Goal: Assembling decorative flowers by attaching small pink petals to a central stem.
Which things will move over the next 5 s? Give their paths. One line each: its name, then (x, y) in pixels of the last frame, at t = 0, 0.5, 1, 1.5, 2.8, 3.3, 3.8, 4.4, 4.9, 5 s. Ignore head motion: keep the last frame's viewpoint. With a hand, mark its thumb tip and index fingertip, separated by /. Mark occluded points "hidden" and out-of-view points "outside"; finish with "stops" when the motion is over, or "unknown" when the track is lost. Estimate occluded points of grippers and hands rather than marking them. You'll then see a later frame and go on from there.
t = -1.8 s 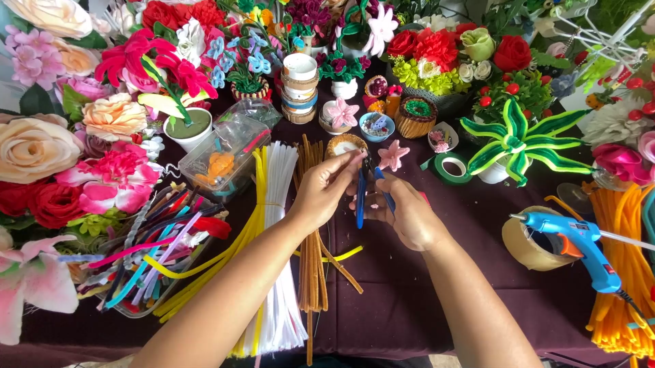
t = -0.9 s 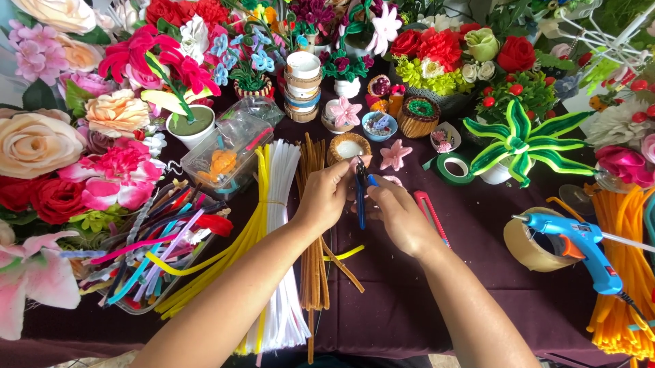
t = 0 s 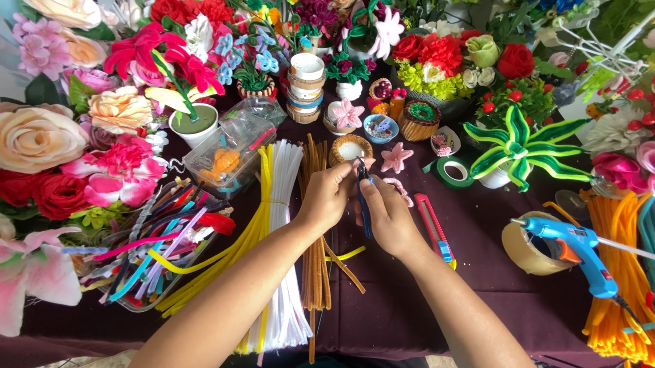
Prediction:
blue-handled cutting pliers: (364, 188) (359, 189) (349, 194) (344, 201) (347, 203) (343, 202) (417, 180) (434, 196) stops
pink pipe cleaner petal bunch: (357, 164) (317, 153) (321, 157) (325, 163) (326, 164) (327, 163) (322, 159) (331, 161) stops
left hand: (365, 172)/(369, 194) (311, 132)/(322, 124) (317, 135)/(327, 126) (326, 143)/(336, 135) (327, 142)/(337, 135) (328, 141)/(339, 134) (318, 137)/(329, 127) (331, 140)/(342, 127) stops
right hand: (364, 181)/(353, 209) (360, 195)/(361, 177) (354, 204)/(353, 180) (348, 209)/(348, 184) (351, 209)/(354, 188) (348, 208)/(352, 191) (409, 180)/(432, 177) (366, 185)/(357, 183) (351, 189)/(347, 196) (352, 189)/(348, 196)

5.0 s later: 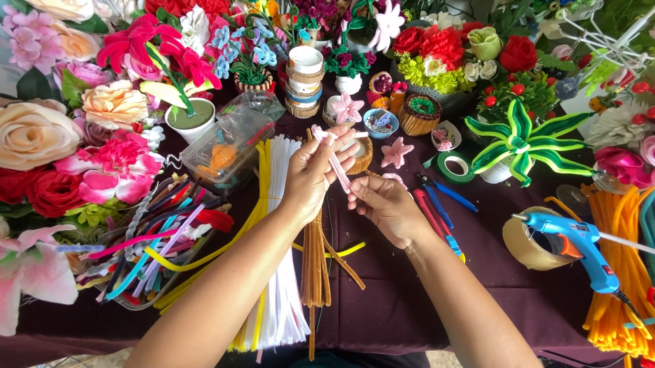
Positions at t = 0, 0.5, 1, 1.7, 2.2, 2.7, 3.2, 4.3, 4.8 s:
pink pipe cleaner petal bunch: (335, 162) (330, 158) (328, 157) (332, 157) (339, 164) (336, 168) (386, 143) (356, 166) (364, 167)
left hand: (333, 136)/(345, 123) (326, 135)/(338, 120) (323, 134)/(336, 119) (322, 134)/(335, 120) (335, 142)/(350, 130) (345, 147)/(353, 141) (368, 179)/(366, 186) (362, 172)/(362, 153) (364, 166)/(367, 156)
right hand: (353, 185)/(349, 193) (352, 181)/(348, 188) (359, 180)/(345, 186) (353, 181)/(346, 186) (368, 168)/(364, 171) (353, 174)/(357, 168) (381, 159)/(378, 163) (354, 187)/(351, 182) (356, 176)/(358, 181)

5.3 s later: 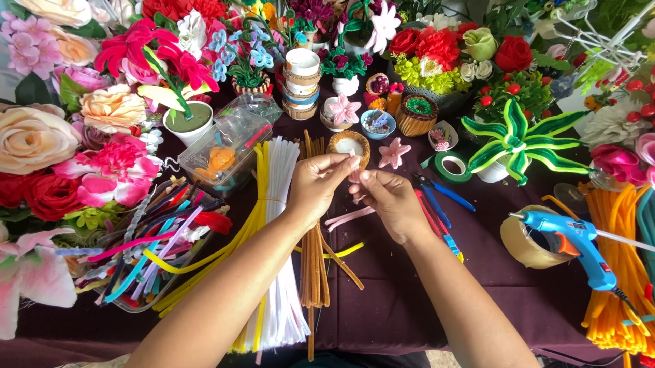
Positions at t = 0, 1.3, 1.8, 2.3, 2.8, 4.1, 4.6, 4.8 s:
pink pipe cleaner petal bunch: (356, 166) (336, 163) (338, 183) (345, 186) (341, 186) (339, 187) (340, 182) (339, 162)
short pink pipe cleaner piece: (350, 218) (358, 182) (361, 189) (362, 185) (355, 186) (354, 168) (352, 167) hidden
left hand: (359, 159)/(362, 159) (334, 154)/(338, 141) (351, 158)/(350, 161) (360, 165)/(360, 170) (357, 167)/(358, 164) (358, 160)/(358, 156) (351, 160)/(352, 156) (338, 151)/(338, 146)
right hand: (358, 173)/(352, 183) (370, 194)/(362, 196) (358, 187)/(357, 188) (358, 179)/(358, 183) (354, 189)/(352, 186) (359, 172)/(353, 183) (352, 179)/(349, 186) (350, 213)/(349, 209)

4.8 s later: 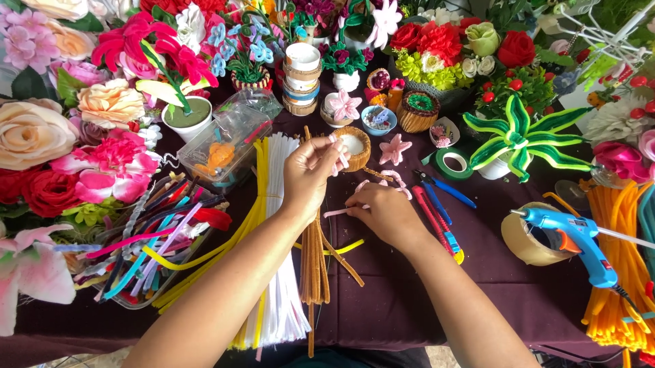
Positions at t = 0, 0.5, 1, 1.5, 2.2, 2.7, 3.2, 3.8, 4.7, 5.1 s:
pink pipe cleaner petal bunch: (340, 158) (337, 169) (351, 190) (353, 206) (330, 166) (325, 161) (332, 169) (342, 181) stops
short pink pipe cleaner piece: (346, 211) (367, 164) (358, 189) (361, 215) (338, 159) (338, 156) (345, 166) (354, 167) stops
left hand: (339, 147)/(339, 142) (339, 157)/(340, 144) (365, 171)/(371, 172) (377, 190)/(383, 196) (332, 142)/(334, 138) (325, 140)/(328, 135) (334, 144)/(340, 147) (357, 159)/(357, 152) stops
right hand: (350, 209)/(349, 205) (371, 179)/(370, 177) (379, 162)/(372, 158) (376, 177)/(374, 179) (348, 187)/(350, 192) (353, 180)/(351, 183) (360, 180)/(361, 170) (352, 181)/(351, 182) (356, 175)/(352, 184) (355, 176)/(352, 184)

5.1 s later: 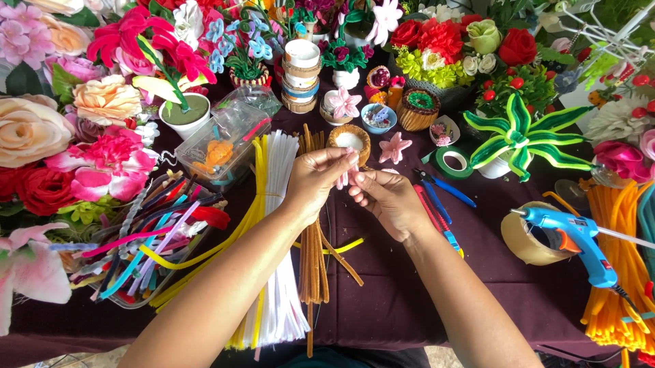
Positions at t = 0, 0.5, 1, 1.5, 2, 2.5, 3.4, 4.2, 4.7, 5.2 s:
pink pipe cleaner petal bunch: (342, 180) (350, 167) (350, 164) (350, 163) (358, 164) (357, 161) (363, 159) (358, 163) stops
left hand: (354, 157)/(356, 152) (360, 161)/(356, 153) (352, 155)/(348, 149) (355, 156)/(349, 155) (352, 153)/(351, 151) (348, 155)/(350, 143) (350, 160)/(350, 140) (357, 164)/(351, 134) (350, 169)/(360, 158) (345, 152)/(344, 136)
right hand: (354, 174)/(351, 183) (349, 177)/(352, 176) (344, 178)/(349, 172) (352, 171)/(350, 168) (366, 162)/(362, 165) (362, 168)/(365, 167) (381, 162)/(385, 154) (357, 173)/(356, 177) (355, 173)/(354, 178) (358, 175)/(363, 157)

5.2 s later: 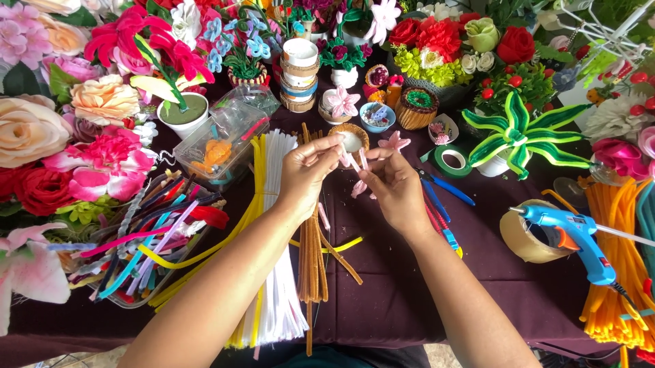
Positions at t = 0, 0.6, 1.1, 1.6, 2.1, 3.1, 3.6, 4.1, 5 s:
pink pipe cleaner petal bunch: (354, 160) (355, 162) (355, 163) (358, 171) (392, 154) (391, 158) (386, 159) (367, 182) (365, 179)
left hand: (344, 151)/(343, 134) (347, 154)/(346, 139) (352, 158)/(353, 144) (352, 168)/(356, 148) (352, 167)/(351, 154) (329, 222)/(330, 218) (358, 179)/(361, 168) (362, 181)/(365, 172) (355, 178)/(354, 169)
right hand: (357, 173)/(362, 155) (357, 174)/(363, 157) (358, 173)/(362, 158) (353, 175)/(352, 168) (395, 142)/(394, 155) (392, 145)/(394, 156) (380, 157)/(379, 151) (366, 165)/(363, 164) (373, 161)/(365, 162)

